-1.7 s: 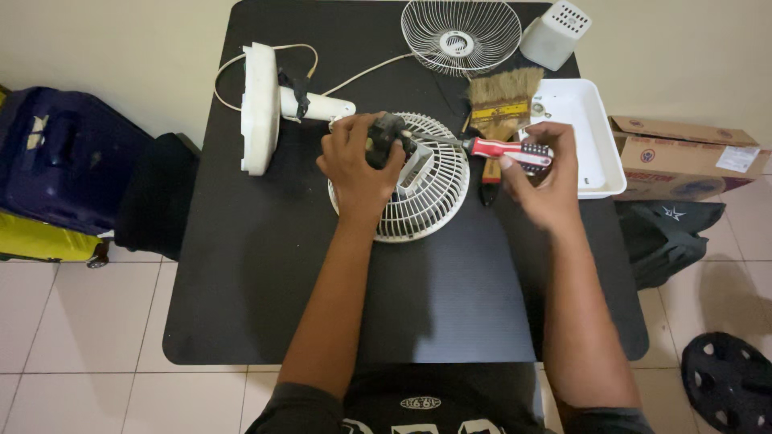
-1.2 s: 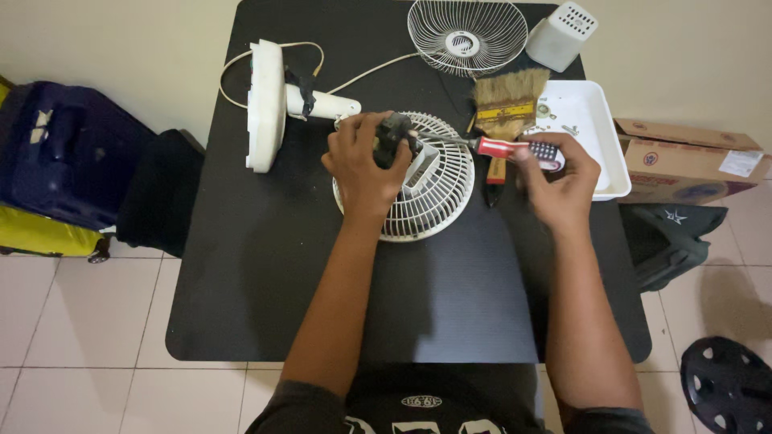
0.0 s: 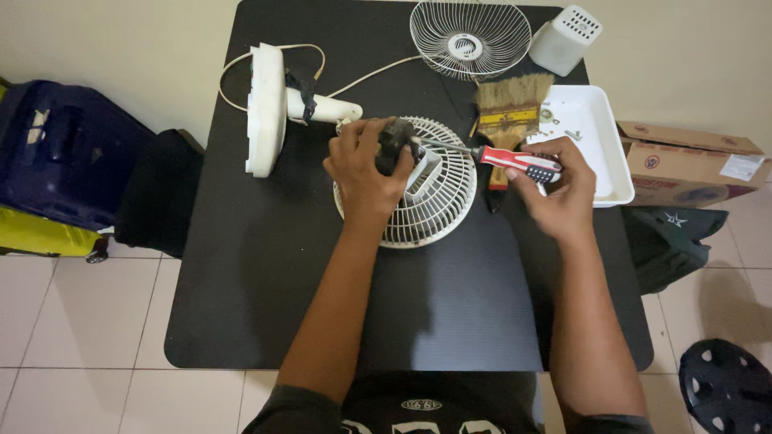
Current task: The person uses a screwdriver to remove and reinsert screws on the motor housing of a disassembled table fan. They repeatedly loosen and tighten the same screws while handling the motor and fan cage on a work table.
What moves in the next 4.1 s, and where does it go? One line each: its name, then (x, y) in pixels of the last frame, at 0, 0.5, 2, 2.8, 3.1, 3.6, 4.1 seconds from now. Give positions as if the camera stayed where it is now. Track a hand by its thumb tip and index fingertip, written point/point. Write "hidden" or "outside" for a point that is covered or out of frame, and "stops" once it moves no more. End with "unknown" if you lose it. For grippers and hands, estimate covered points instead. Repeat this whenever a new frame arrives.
screwdriver with American flag handle: (495, 157) (493, 165) (482, 160) (482, 195) (484, 194) hidden hidden
left hand: (408, 154)/(389, 121) (407, 154)/(391, 122) (371, 168)/(386, 114) (373, 163)/(377, 111) (388, 171)/(380, 113) (381, 166)/(380, 112) (384, 164)/(380, 111)
right hand: (509, 170)/(526, 152) (512, 162)/(512, 168) (492, 173)/(498, 157) (471, 201)/(477, 176) (477, 190)/(477, 173) (472, 185)/(477, 154) (462, 193)/(466, 158)

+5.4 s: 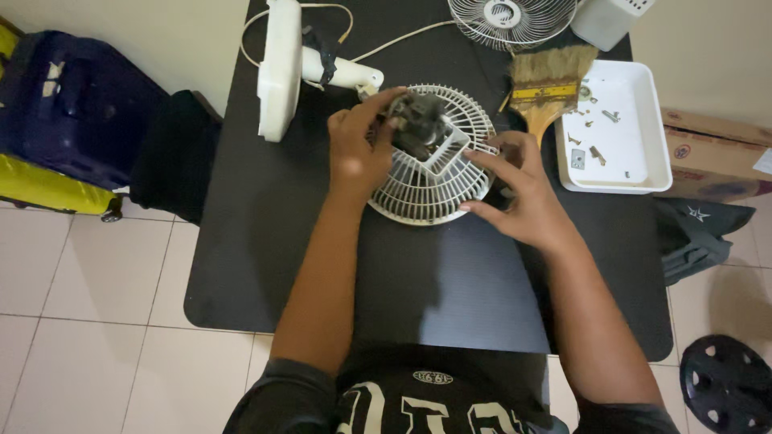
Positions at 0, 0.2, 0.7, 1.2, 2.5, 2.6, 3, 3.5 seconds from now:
left hand: (394, 123)/(403, 91) (401, 128)/(414, 95) (405, 130)/(414, 98) (407, 126)/(404, 88) (385, 110)/(403, 87) (389, 110)/(405, 90) (400, 124)/(410, 88) (346, 94)/(350, 87)
right hand: (463, 211)/(467, 155) (467, 211)/(470, 155) (468, 211)/(470, 156) (466, 178)/(476, 150) (423, 130)/(444, 93) (427, 130)/(446, 95) (433, 148)/(453, 109) (445, 152)/(480, 117)

